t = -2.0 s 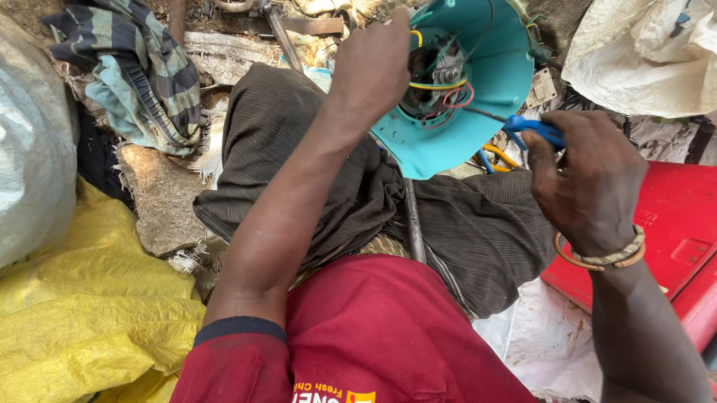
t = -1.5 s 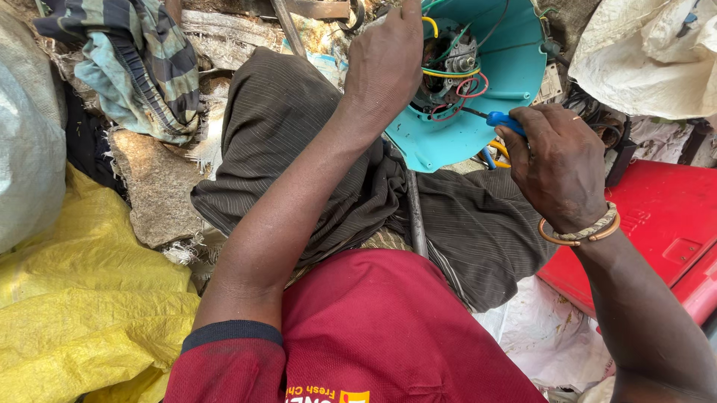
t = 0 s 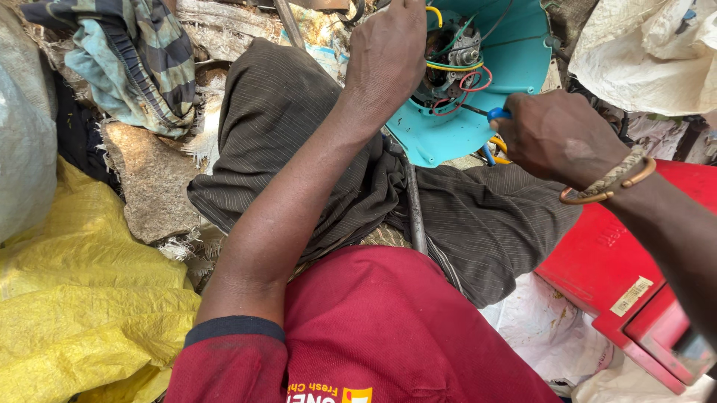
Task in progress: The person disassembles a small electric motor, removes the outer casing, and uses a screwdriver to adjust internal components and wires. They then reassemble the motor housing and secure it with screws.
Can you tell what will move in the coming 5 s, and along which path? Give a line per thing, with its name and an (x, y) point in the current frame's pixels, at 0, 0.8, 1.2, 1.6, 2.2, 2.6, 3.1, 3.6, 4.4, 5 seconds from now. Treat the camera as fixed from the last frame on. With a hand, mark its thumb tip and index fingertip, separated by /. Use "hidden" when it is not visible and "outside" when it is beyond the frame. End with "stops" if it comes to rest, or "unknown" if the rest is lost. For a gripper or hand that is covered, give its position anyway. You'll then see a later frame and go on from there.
blue-handled screwdriver: (496, 115) (498, 110) (486, 112) (486, 115) (483, 110) (484, 115) (490, 106) (484, 111) (493, 114) (490, 108)
left hand: (411, 29)/(410, 0) (420, 20)/(424, 6) (416, 22)/(423, 10) (415, 21)/(420, 14) (416, 20)/(421, 8) (415, 19)/(419, 12) (419, 17)/(421, 3) (418, 20)/(422, 3) (419, 23)/(417, 16) (421, 25)/(420, 13)
right hand: (493, 125)/(522, 126) (494, 128)/(519, 110) (494, 128)/(495, 116) (498, 129)/(499, 116) (488, 129)/(497, 111) (488, 128)/(500, 116) (495, 127)/(508, 116) (490, 129)/(500, 116) (496, 122)/(508, 118) (500, 130)/(507, 111)

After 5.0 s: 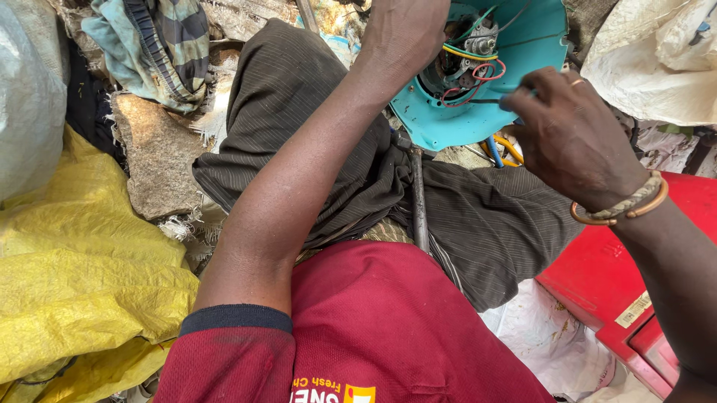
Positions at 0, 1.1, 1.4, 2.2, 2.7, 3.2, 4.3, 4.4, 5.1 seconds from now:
teal plastic motor housing: (495, 65) (435, 44) (434, 45) (479, 49) (481, 50) (470, 62) (486, 55) (487, 56) (476, 54)
blue-handled screwdriver: (502, 102) (520, 127) (514, 130) stops
small electric motor with wires: (470, 52) (444, 35) (445, 34) (467, 42) (471, 41) (444, 65) (438, 78) (438, 77) (464, 48)
small screws: hidden hidden hidden hidden (366, 50) (370, 17) hidden hidden hidden
left hand: (437, 20)/(436, 7) (454, 96)/(446, 92) (474, 92)/(465, 86) (372, 0)/(377, 8) (353, 38)/(362, 43) (385, 30)/(373, 72) (419, 41)/(398, 54) (419, 41)/(397, 56) (416, 9)/(390, 50)
right hand: (512, 123)/(520, 104) (539, 119)/(538, 118) (525, 117)/(529, 114) (404, 93)/(415, 95) (408, 96)/(418, 95) (448, 21)/(451, 19) (431, 30)/(441, 16) (434, 32)/(443, 21) (544, 47)/(591, 22)

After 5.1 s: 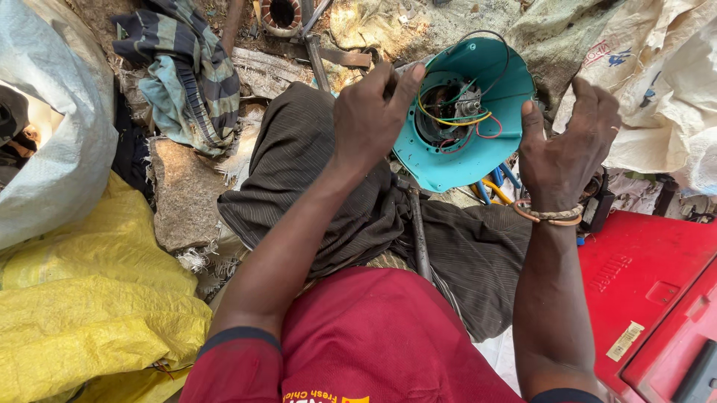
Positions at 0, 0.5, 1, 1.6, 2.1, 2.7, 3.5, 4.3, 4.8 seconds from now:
teal plastic motor housing: (465, 114) (468, 127) (482, 125) (482, 118) (485, 117) (484, 116) (481, 115) (465, 118) (465, 118)
small electric motor with wires: (455, 110) (438, 123) (432, 130) hidden hidden hidden hidden (497, 4) (497, 4)
left hand: (416, 80)/(394, 109) (437, 160)/(404, 177) (421, 94)/(406, 86) (422, 95)/(410, 92) (421, 94)/(411, 90) (420, 94)/(411, 89) (418, 97)/(413, 90) (349, 143)/(363, 167) unknown
right hand: (519, 109)/(554, 91) (489, 64)/(485, 44) (436, 92)/(448, 111) (421, 85)/(435, 86) (421, 84)/(433, 87) (424, 80)/(434, 85) (424, 82)/(435, 87) (391, 173)/(400, 150) (463, 175)/(472, 165)

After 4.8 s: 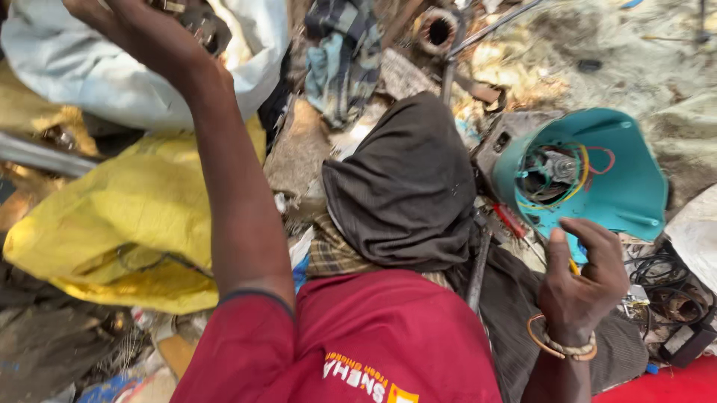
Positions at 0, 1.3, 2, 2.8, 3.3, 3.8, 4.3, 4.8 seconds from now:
teal plastic motor housing: (583, 175) (636, 205) hidden hidden hidden hidden hidden hidden
small electric motor with wires: (551, 171) (551, 171) (551, 171) (551, 171) (551, 171) (551, 171) (634, 96) (618, 113)
small teal plastic cover: hidden hidden outside (694, 20) outside outside hidden hidden
right hand: (557, 230)/(571, 224) (680, 276)/(689, 246) outside outside (631, 308)/(673, 309) (642, 362)/(675, 345) unknown

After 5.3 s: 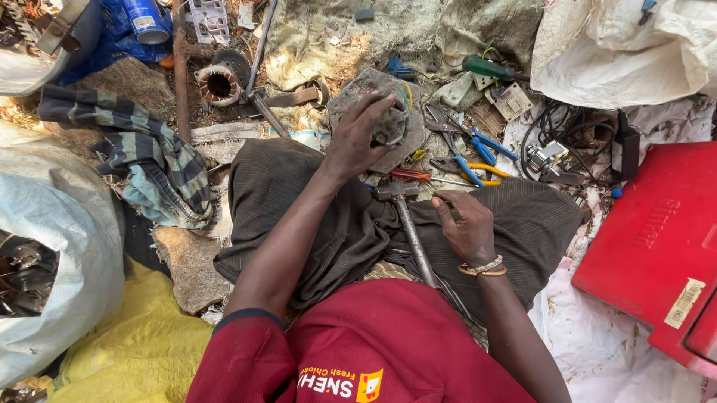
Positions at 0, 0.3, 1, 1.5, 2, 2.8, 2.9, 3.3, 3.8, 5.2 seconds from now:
small electric motor with wires: (388, 119) (395, 117) (399, 118) (389, 105) (394, 124) (388, 123) (386, 121) (399, 140) (393, 139) (391, 128)
left hand: (396, 149)/(392, 96) (389, 161)/(379, 92) (395, 148)/(379, 88) (371, 125)/(359, 109) (387, 146)/(392, 89) (392, 154)/(381, 86) (395, 148)/(378, 84) (386, 117)/(354, 89) (398, 173)/(378, 108) (405, 165)/(381, 94)
right hand: (434, 203)/(438, 194) (415, 227)/(420, 218) (382, 147)/(426, 107) (400, 140)/(420, 115) (410, 177)/(408, 187) (400, 118)/(403, 107) (395, 115)/(401, 96) (417, 111)/(426, 96) (429, 121)/(435, 99) (449, 150)/(469, 139)

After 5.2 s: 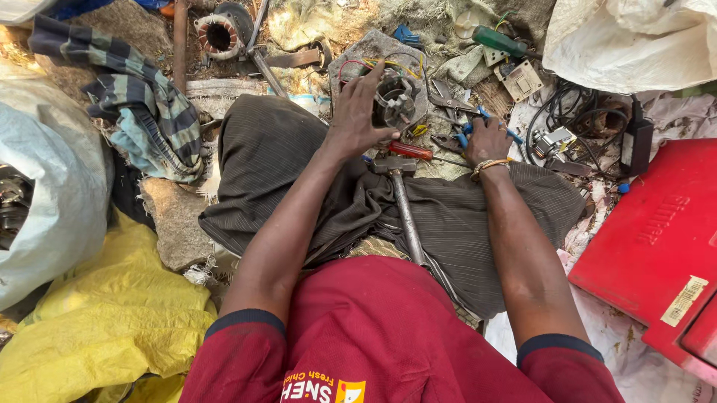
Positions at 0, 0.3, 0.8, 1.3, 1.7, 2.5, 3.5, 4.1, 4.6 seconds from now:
blue-handled screwdriver: (483, 115) (494, 123) (415, 162) (416, 163) (412, 164) (411, 167) (406, 137) (411, 145) (407, 132)
small electric motor with wires: (393, 98) (399, 97) (401, 100) (403, 101) (406, 103) (403, 101) (409, 101) (407, 98) (404, 94)
left hand: (405, 140)/(385, 60) (414, 142)/(395, 64) (416, 141)/(395, 69) (418, 145)/(395, 72) (414, 145)/(394, 75) (418, 144)/(396, 70) (413, 133)/(396, 72) (418, 130)/(398, 66) (418, 129)/(398, 56)
right hand: (452, 127)/(474, 118) (485, 119)/(491, 121) (410, 160)/(421, 151) (409, 159)/(421, 152) (405, 161)/(417, 154) (406, 165)/(417, 157) (406, 154)/(414, 139) (395, 147)/(401, 135) (405, 132)/(405, 123)

